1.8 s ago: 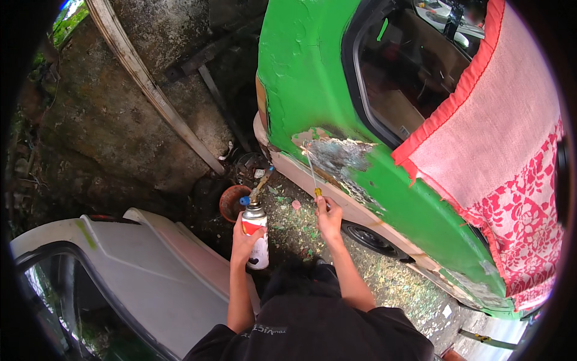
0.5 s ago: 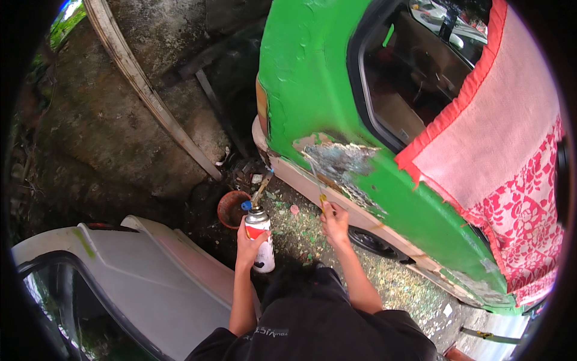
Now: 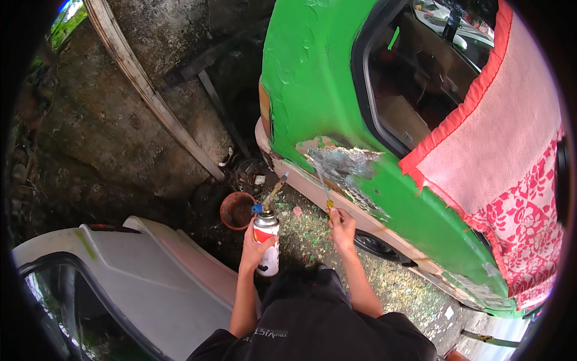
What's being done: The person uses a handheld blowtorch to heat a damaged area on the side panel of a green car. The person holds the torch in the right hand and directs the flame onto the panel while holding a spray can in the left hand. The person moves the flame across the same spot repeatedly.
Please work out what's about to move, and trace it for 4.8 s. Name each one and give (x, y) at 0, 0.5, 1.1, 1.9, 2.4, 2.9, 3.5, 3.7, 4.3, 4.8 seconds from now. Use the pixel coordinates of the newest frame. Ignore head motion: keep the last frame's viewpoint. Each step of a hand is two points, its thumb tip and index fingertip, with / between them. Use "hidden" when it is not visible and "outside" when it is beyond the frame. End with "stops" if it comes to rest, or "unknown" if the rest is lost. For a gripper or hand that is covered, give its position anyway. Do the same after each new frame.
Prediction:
white and red gas canister blowtorch: (266, 227) (276, 222) (272, 225) (262, 230) (247, 235) (264, 227) (267, 228) (270, 227) (273, 223) (274, 224)
left hand: (277, 237)/(268, 221) (287, 235)/(278, 220) (283, 237)/(273, 219) (272, 241)/(262, 223) (259, 241)/(248, 229) (275, 237)/(265, 221) (279, 238)/(268, 218) (281, 237)/(271, 220) (285, 233)/(276, 219) (284, 235)/(276, 220)

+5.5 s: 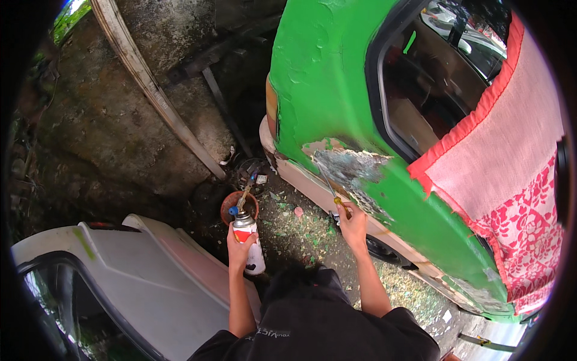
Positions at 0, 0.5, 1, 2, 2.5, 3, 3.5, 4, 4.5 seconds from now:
white and red gas canister blowtorch: (245, 228) (259, 227) (261, 227) (277, 241) (279, 239) (279, 239) (278, 235) stops
yellow-handled screwdriver: (334, 196) (326, 192) (326, 192) (334, 197) (322, 189) (330, 196) (323, 191) (328, 192) (334, 197)
left hand: (257, 234)/(247, 225) (272, 235)/(261, 222) (273, 236)/(262, 223) (292, 250)/(278, 233) (292, 249)/(279, 232) (292, 247)/(279, 233) (289, 246)/(278, 230) (291, 245)/(279, 228) (292, 241)/(281, 224)
right hand: (336, 203)/(339, 203) (332, 203)/(333, 203) (334, 199)/(327, 206) (342, 208)/(332, 203) (327, 198)/(320, 197) (334, 206)/(328, 208) (330, 201)/(325, 203) (335, 201)/(329, 205) (338, 203)/(332, 205)

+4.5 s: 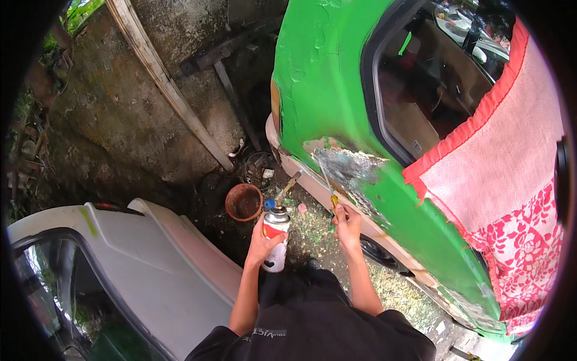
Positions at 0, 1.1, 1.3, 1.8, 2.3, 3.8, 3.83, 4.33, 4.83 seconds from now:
white and red gas canister blowtorch: (277, 224) (261, 229) (264, 230) (262, 231) (262, 230) (257, 229) (256, 229) (253, 231) (258, 225)
left hand: (287, 234)/(278, 217) (272, 238)/(263, 222) (275, 241)/(266, 225) (274, 242)/(264, 226) (275, 241)/(265, 223) (269, 238)/(259, 222) (268, 238)/(258, 223) (264, 240)/(254, 223) (269, 235)/(261, 222)
right hand: (336, 201)/(331, 202) (334, 199)/(327, 201) (330, 196)/(325, 198) (333, 199)/(327, 202) (331, 200)/(327, 201) (325, 204)/(323, 201) (327, 205)/(325, 202) (331, 202)/(325, 196) (333, 204)/(328, 196)

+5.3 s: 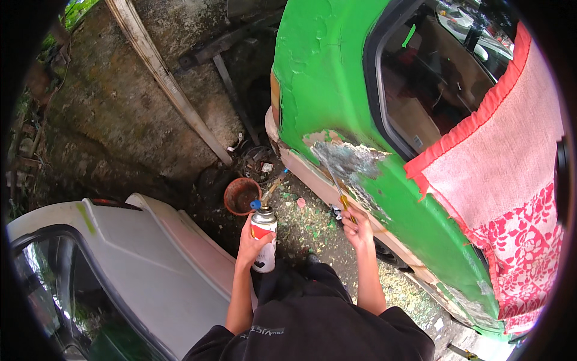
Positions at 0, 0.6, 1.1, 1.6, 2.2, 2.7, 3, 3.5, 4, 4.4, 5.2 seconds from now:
white and red gas canister blowtorch: (263, 224) (264, 225) (266, 224) (263, 223) (287, 218) (280, 220) (271, 225) (255, 231) (272, 233) (284, 231) (279, 226)
yellow-handled screwdriver: (341, 194) (335, 190) (324, 181) (336, 191) (342, 195) (343, 198) (344, 205) (335, 189) (335, 186) (332, 180) (329, 180)
left hand: (275, 235)/(265, 214) (276, 235)/(266, 219) (277, 234)/(268, 218) (273, 234)/(263, 211) (295, 231)/(289, 212) (290, 232)/(283, 215) (281, 235)/(271, 218) (267, 238)/(257, 225) (285, 243)/(274, 226) (297, 241)/(283, 226) (294, 237)/(280, 220)
right hand: (349, 209)/(342, 201) (341, 202)/(334, 194) (332, 191)/(329, 188) (341, 205)/(338, 201) (347, 210)/(343, 203) (351, 208)/(342, 206) (351, 214)/(341, 215) (344, 198)/(331, 192) (346, 192)/(332, 195) (344, 184)/(332, 187) (338, 189)/(326, 184)

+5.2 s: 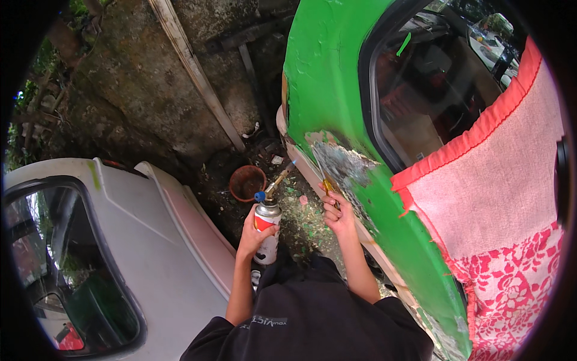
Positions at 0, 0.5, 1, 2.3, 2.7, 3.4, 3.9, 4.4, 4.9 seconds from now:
white and red gas canister blowtorch: (267, 216) (266, 219) (271, 205) (240, 208) (250, 208) (262, 207) (259, 204) (260, 202) (265, 202)
left hand: (278, 228)/(270, 210) (277, 231)/(269, 213) (279, 216)/(275, 201) (248, 218)/(243, 203) (258, 219)/(254, 201) (268, 217)/(265, 199) (266, 217)/(263, 195) (266, 217)/(263, 194) (272, 215)/(269, 198)
right hand: (331, 192)/(321, 184) (338, 195)/(325, 188) (334, 197)/(323, 190) (333, 195)/(322, 186) (332, 202)/(324, 192) (330, 197)/(326, 188) (318, 190)/(314, 181) (321, 193)/(317, 184) (330, 203)/(325, 194)

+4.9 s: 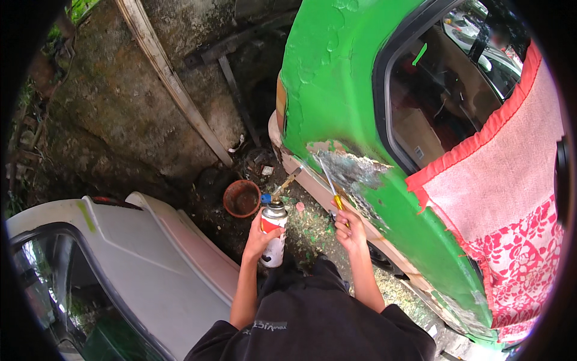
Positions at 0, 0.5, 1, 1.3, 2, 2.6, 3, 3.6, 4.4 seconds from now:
white and red gas canister blowtorch: (274, 218) (267, 220) (250, 230) (277, 221) (276, 215) (271, 220) (255, 225) (264, 220) (259, 220)
yellow-handled screwdriver: (335, 195) (334, 190) (337, 193) (335, 194) (327, 184) (332, 190) (329, 190) (335, 194) (327, 194)
left hand: (284, 230)/(277, 213) (277, 230)/(271, 213) (262, 239)/(254, 224) (286, 231)/(280, 214) (286, 227)/(281, 211) (280, 231)/(273, 213) (267, 234)/(259, 220) (275, 231)/(267, 217) (269, 231)/(263, 216)

